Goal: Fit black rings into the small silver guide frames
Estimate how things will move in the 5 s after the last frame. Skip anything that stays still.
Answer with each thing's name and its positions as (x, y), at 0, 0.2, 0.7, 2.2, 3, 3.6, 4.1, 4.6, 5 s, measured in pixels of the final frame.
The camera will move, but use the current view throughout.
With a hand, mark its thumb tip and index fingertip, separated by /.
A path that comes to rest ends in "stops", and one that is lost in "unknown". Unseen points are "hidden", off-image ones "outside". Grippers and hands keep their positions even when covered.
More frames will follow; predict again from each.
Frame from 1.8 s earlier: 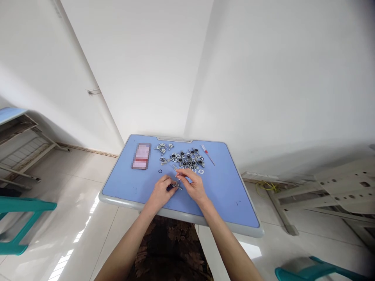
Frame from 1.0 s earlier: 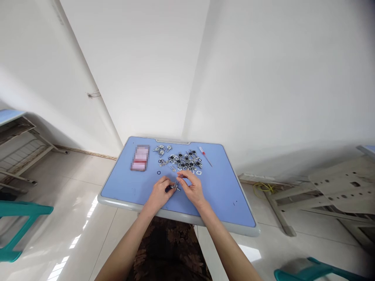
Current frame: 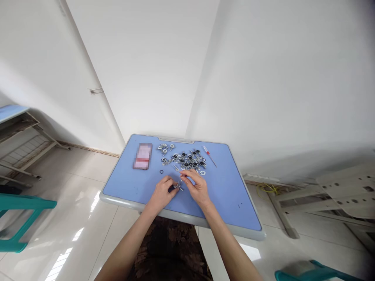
right hand: (183, 177)/(179, 173) (183, 176)/(180, 174) (182, 177)/(179, 174) (179, 178)/(174, 176) (189, 174)/(187, 169) (187, 175)/(184, 170) (195, 170)/(195, 166) stops

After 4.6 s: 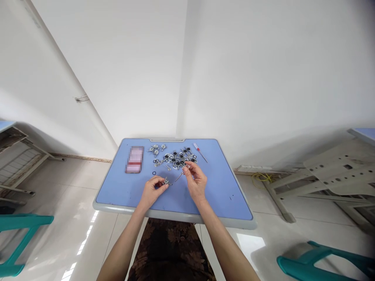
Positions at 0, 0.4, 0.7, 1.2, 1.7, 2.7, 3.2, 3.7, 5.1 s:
small silver guide frame assembly: (166, 181) (170, 187) stops
small purple-handled screwdriver: (182, 174) (182, 174) (187, 173) hidden hidden hidden (184, 182) (194, 180) hidden
right hand: (185, 168)/(185, 163) (185, 168)/(185, 164) (185, 170)/(182, 166) (180, 190)/(177, 186) (182, 186)/(183, 190) (179, 190)/(175, 188) (181, 184)/(177, 179) (189, 179)/(188, 180) (177, 186)/(176, 190)

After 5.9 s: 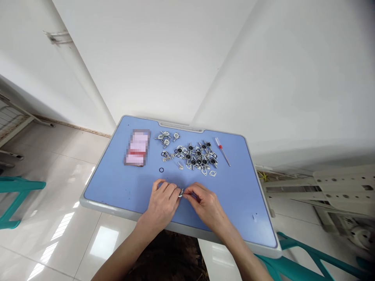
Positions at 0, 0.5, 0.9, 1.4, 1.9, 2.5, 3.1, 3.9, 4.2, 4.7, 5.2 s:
small purple-handled screwdriver: hidden hidden hidden hidden hidden hidden hidden (196, 177) (195, 185) (187, 184) (187, 185)
right hand: (186, 192)/(186, 197) (188, 192)/(184, 195) (186, 188)/(184, 191) (189, 193)/(181, 191) (189, 194)/(180, 192) (190, 195)/(181, 192) (190, 196)/(181, 193) (191, 176)/(185, 176) (196, 176)/(187, 178) (183, 185)/(175, 181) (180, 188)/(172, 188)

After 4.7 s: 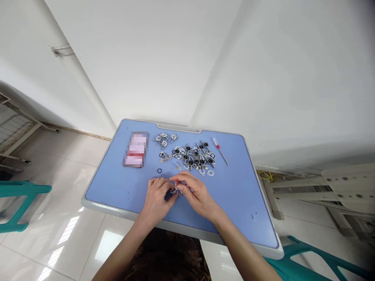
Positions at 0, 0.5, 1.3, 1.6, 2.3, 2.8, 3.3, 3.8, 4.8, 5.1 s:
small purple-handled screwdriver: (182, 183) (183, 184) (184, 184) (194, 174) hidden hidden hidden hidden hidden hidden
right hand: (179, 184)/(171, 180) (175, 187)/(168, 187) (182, 184)/(174, 172) (192, 174)/(186, 174) (178, 169)/(176, 171) (185, 189)/(181, 190) (186, 190)/(182, 191) (183, 193)/(177, 192) (184, 195)/(177, 192) (183, 199)/(181, 196)

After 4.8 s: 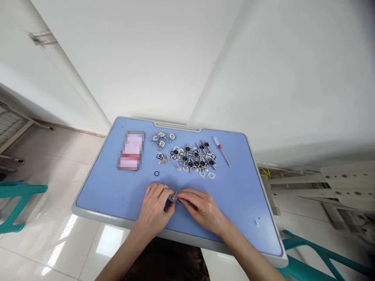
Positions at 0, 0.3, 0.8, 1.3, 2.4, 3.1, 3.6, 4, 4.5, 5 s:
small purple-handled screwdriver: hidden hidden hidden hidden (195, 205) (186, 207) (188, 206) (188, 206) (200, 189) (192, 194)
right hand: (183, 200)/(175, 197) (182, 204)/(179, 200) (182, 202)/(181, 202) (182, 202)/(181, 202) (185, 200)/(181, 197) (187, 200)/(177, 198) (186, 199)/(178, 198) (186, 201)/(177, 199) (200, 189)/(190, 187) (198, 191)/(189, 193)

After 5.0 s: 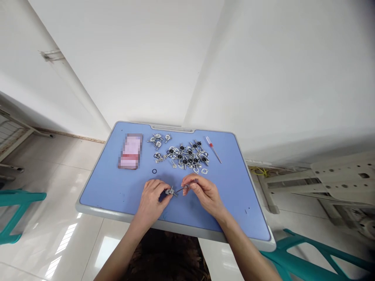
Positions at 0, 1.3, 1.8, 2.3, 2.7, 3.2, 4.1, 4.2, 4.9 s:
small purple-handled screwdriver: (186, 186) (183, 185) (181, 184) (179, 184) stops
right hand: (191, 183)/(184, 185) (182, 187)/(178, 176) (182, 185)/(176, 172) (178, 181)/(171, 170) (178, 179)/(173, 167) (175, 179)/(172, 167) (175, 182)/(172, 169) (177, 182)/(173, 170) (175, 179)/(175, 171)

